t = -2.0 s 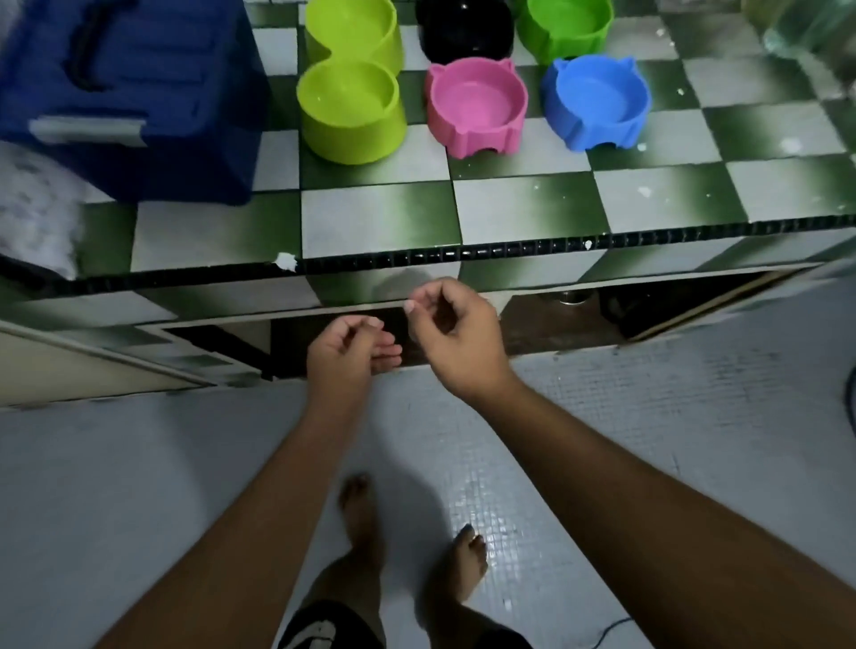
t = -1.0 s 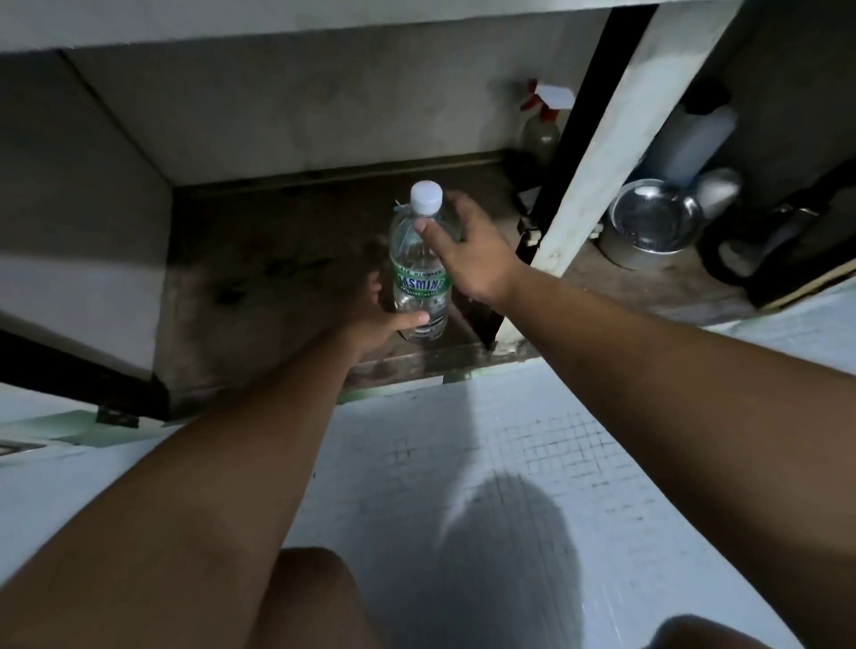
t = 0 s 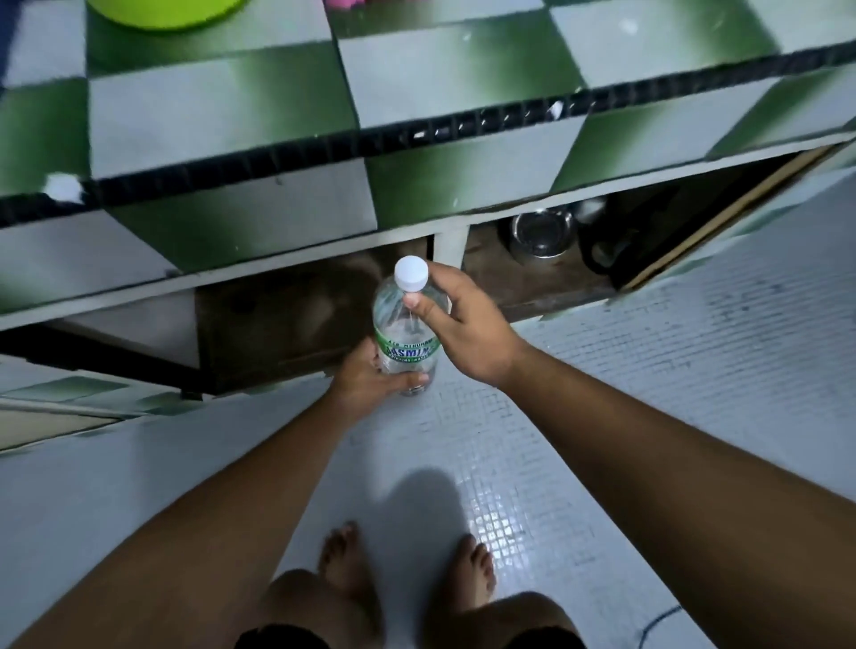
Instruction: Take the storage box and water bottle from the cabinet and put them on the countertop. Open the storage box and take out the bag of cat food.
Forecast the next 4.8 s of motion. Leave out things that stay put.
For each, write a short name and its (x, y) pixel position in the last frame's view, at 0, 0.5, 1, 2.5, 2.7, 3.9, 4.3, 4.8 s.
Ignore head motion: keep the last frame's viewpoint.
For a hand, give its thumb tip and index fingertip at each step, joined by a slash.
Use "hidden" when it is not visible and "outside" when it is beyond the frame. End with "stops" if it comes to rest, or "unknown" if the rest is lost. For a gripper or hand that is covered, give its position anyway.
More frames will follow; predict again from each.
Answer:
clear water bottle with green label: (407, 335) (631, 128) hidden outside outside hidden hidden hidden
left hand: (427, 381)/(410, 338) (568, 322)/(518, 226) outside outside outside outside outside outside
right hand: (408, 295)/(406, 268) outside unknown

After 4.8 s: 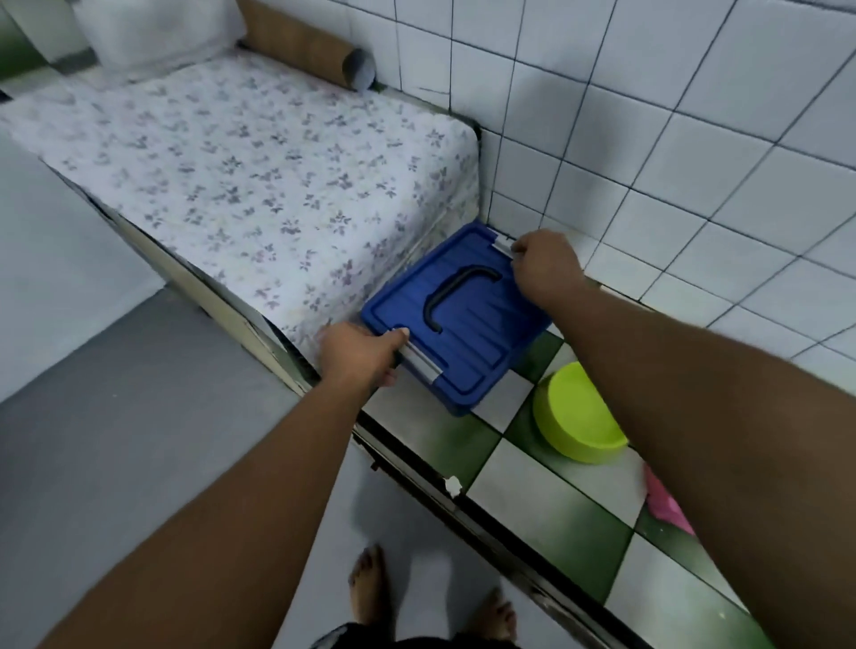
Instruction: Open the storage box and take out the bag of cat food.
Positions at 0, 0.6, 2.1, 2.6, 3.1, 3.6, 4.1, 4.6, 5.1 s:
blue storage box lid with black handle: (461, 312) (459, 310) (466, 312) (468, 304) (476, 266) (366, 192) (312, 190) (317, 186) (296, 184)
left hand: (407, 331)/(387, 354) (411, 329)/(400, 340) (372, 301)/(368, 307) (370, 291)/(366, 314) (366, 256)/(368, 283) (267, 193)/(256, 198) (240, 197)/(223, 201) (268, 177)/(250, 160) (446, 279)/(443, 267)
right hand: (523, 263)/(518, 258) (526, 264)/(521, 256) (558, 276)/(570, 291) (569, 264)/(575, 275) (583, 214)/(589, 230) (472, 150)/(478, 154) (379, 164)/(393, 161) (384, 159)/(401, 144) (505, 290)/(516, 294)

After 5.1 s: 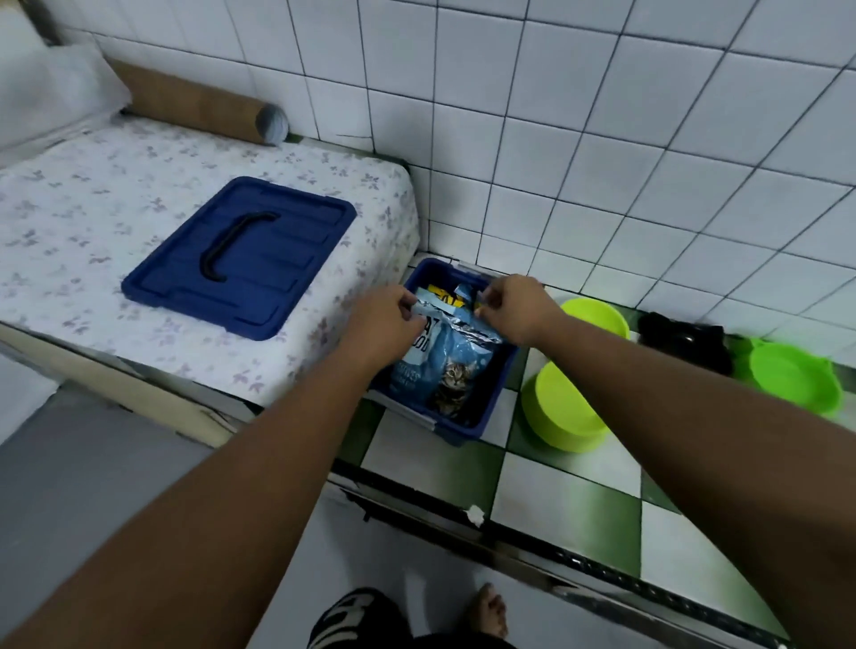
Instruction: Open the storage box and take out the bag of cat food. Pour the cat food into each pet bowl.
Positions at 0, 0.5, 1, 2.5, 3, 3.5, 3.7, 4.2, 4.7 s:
blue cat food bag: (444, 356) (442, 347) (441, 348) (445, 311) (454, 290) (473, 291) (486, 304) (550, 306) (693, 311)
left hand: (423, 317)/(414, 305) (430, 364)/(415, 349) (432, 370)/(419, 345) (416, 303)/(416, 285) (426, 302)/(433, 306) (460, 314)/(478, 329) (483, 351)/(493, 339) (508, 325)/(505, 269) (637, 336)/(631, 301)
right hand: (479, 314)/(488, 315) (465, 348)/(486, 322) (473, 352)/(482, 330) (491, 287)/(504, 258) (404, 307)/(464, 296) (475, 283)/(461, 310) (515, 291)/(493, 315) (627, 262)/(594, 278) (793, 261)/(788, 267)

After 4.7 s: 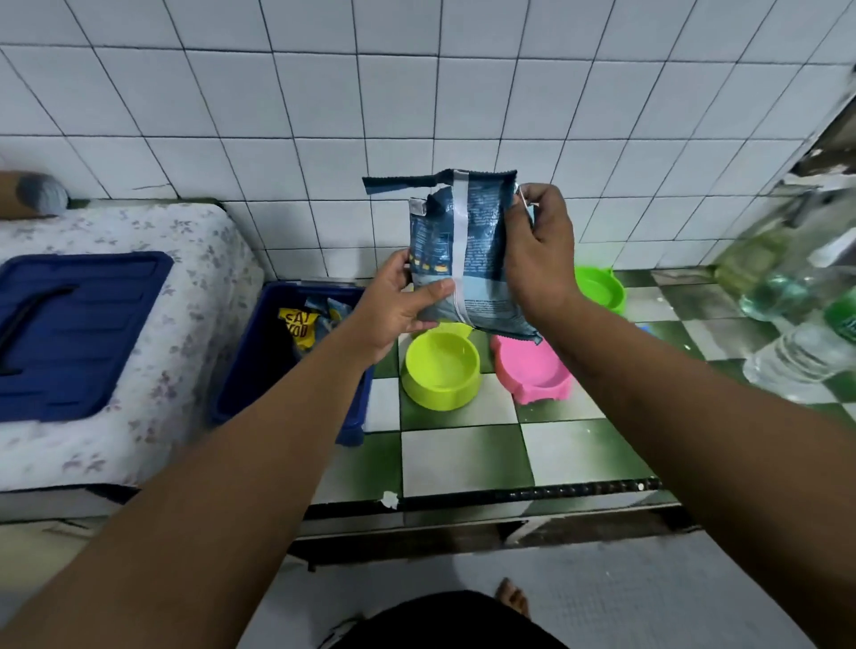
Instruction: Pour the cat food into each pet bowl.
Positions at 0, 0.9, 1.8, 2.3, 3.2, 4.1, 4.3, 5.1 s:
blue cat food bag: (468, 254) (599, 249) (604, 270) (597, 269) (590, 268) (586, 270) stops
left hand: (447, 289)/(436, 263) (582, 284)/(556, 269) (608, 290)/(592, 298) (610, 278)/(587, 298) (591, 275)/(589, 294) (593, 271)/(586, 292) (592, 273)/(583, 293) (584, 271)/(581, 294)
right hand: (512, 198)/(511, 203) (616, 216)/(622, 200) (597, 234)/(595, 231) (578, 237)/(583, 234) (572, 238)/(580, 231) (572, 247)/(570, 233) stops

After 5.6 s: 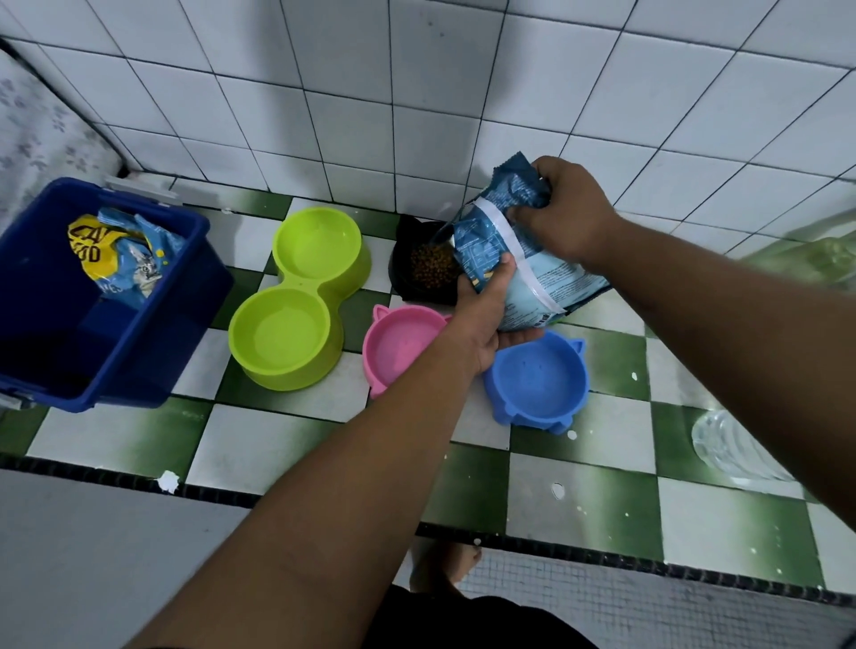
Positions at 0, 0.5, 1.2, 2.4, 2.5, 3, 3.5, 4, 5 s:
blue cat food bag: (522, 252) (576, 240) (618, 264) (620, 275) (629, 278) (653, 282) (615, 301) (494, 359) (480, 362)
left hand: (515, 253)/(497, 267) (561, 252)/(539, 257) (618, 299)/(612, 295) (626, 280)/(614, 294) (631, 283)/(618, 297) (650, 294)/(615, 294) (609, 313)/(589, 312) (519, 373)/(518, 376) (501, 372)/(503, 382)
right hand: (513, 209)/(519, 195) (578, 203)/(580, 175) (605, 214)/(619, 203) (609, 230)/(619, 223) (619, 233)/(626, 226) (661, 236)/(659, 227) (622, 246)/(631, 237) (472, 309)/(474, 301) (453, 309)/(459, 300)

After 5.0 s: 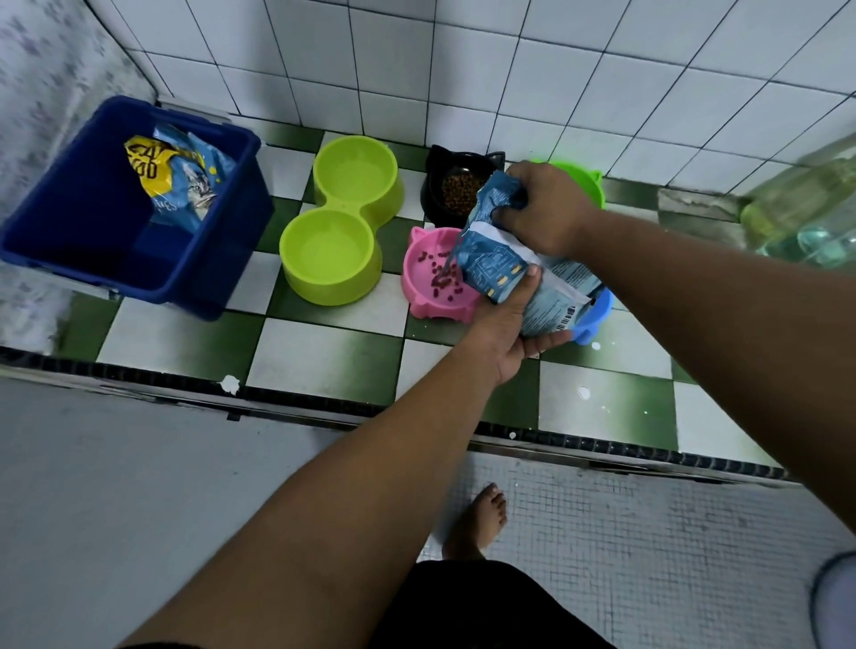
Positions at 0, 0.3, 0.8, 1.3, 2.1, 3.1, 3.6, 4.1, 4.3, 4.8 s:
blue cat food bag: (522, 264) (521, 264) (519, 269) (547, 266) (668, 293) (661, 301) (660, 298) (675, 298) (670, 297) (679, 288)
left hand: (542, 270)/(539, 287) (540, 272)/(539, 290) (540, 275)/(538, 294) (558, 286)/(529, 281) (702, 298)/(657, 308) (674, 294)/(642, 317) (675, 288)/(637, 317) (674, 294)/(647, 315) (675, 304)/(633, 302) (656, 281)/(619, 269)
right hand: (497, 212)/(504, 203) (497, 215)/(502, 207) (499, 218)/(499, 210) (543, 221)/(548, 213) (651, 238)/(661, 229) (636, 244)/(657, 250) (636, 242)/(639, 238) (675, 241)/(677, 237) (690, 243)/(696, 247) (725, 254)/(750, 239)

